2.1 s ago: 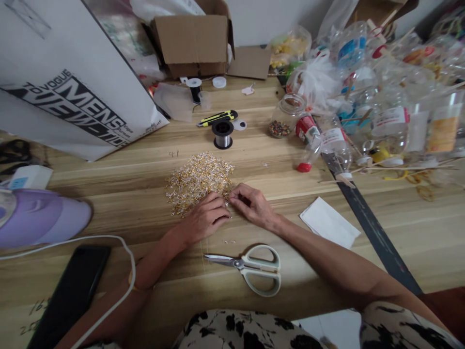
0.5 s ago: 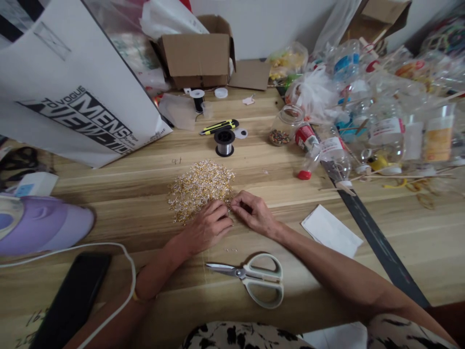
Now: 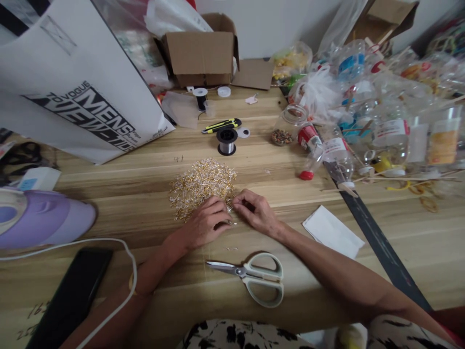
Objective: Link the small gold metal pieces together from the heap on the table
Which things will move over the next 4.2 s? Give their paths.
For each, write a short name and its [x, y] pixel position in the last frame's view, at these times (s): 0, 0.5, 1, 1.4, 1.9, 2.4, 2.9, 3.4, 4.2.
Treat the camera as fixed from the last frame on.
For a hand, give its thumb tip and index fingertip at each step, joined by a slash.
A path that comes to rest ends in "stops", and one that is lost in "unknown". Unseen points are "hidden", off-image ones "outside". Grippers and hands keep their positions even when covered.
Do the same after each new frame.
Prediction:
left hand: [233, 224]/[231, 226] [225, 213]/[226, 216] [229, 222]/[228, 225] [230, 222]/[229, 224] [228, 211]/[236, 198] [225, 223]/[227, 224] stops

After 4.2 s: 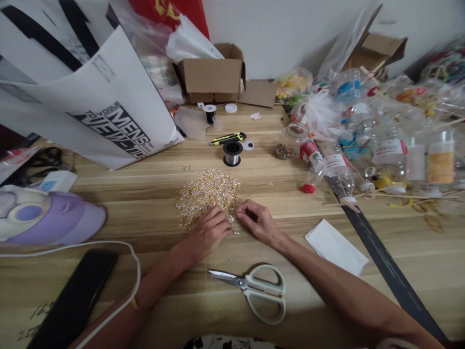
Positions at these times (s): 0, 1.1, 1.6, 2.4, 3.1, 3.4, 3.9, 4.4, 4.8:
left hand: [232, 230]/[230, 233] [235, 235]/[235, 236] [239, 234]/[237, 235] [233, 232]/[232, 234] [232, 229]/[230, 232] [232, 229]/[231, 232] [227, 220]/[228, 223] [218, 212]/[217, 217] [222, 226]/[219, 230]

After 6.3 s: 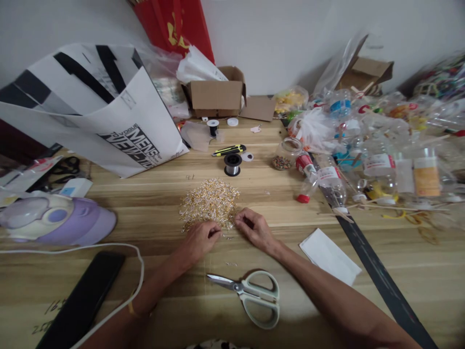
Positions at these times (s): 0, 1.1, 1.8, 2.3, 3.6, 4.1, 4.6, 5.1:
small strand of linked gold pieces: [232, 223] [232, 223] [233, 224] [232, 224] [230, 226] [223, 229] stops
right hand: [237, 222]/[237, 225] [237, 222]/[238, 226] [237, 222]/[238, 225] [237, 222]/[238, 225] [236, 225]/[237, 229] [227, 226]/[228, 230] [223, 223]/[222, 226] [228, 219]/[227, 223]

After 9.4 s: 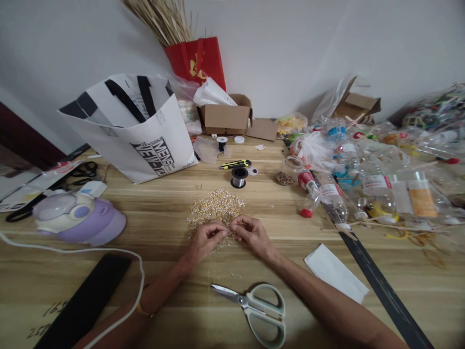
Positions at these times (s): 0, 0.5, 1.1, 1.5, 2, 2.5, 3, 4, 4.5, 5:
right hand: [231, 227]/[232, 230] [232, 232]/[227, 235] [230, 237]/[227, 240] [233, 231]/[230, 235] [231, 235]/[225, 237] [233, 232]/[230, 236] [236, 232]/[234, 236] [229, 234]/[230, 235] stops

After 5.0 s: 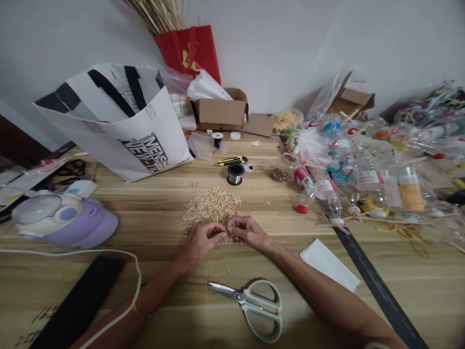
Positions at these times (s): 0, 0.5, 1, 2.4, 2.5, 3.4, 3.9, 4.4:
right hand: [226, 230]/[229, 234] [226, 229]/[228, 231] [228, 226]/[231, 230] [222, 235]/[226, 236] [223, 234]/[227, 237] [227, 229]/[229, 233] [228, 227]/[229, 232] [240, 213]/[236, 211]

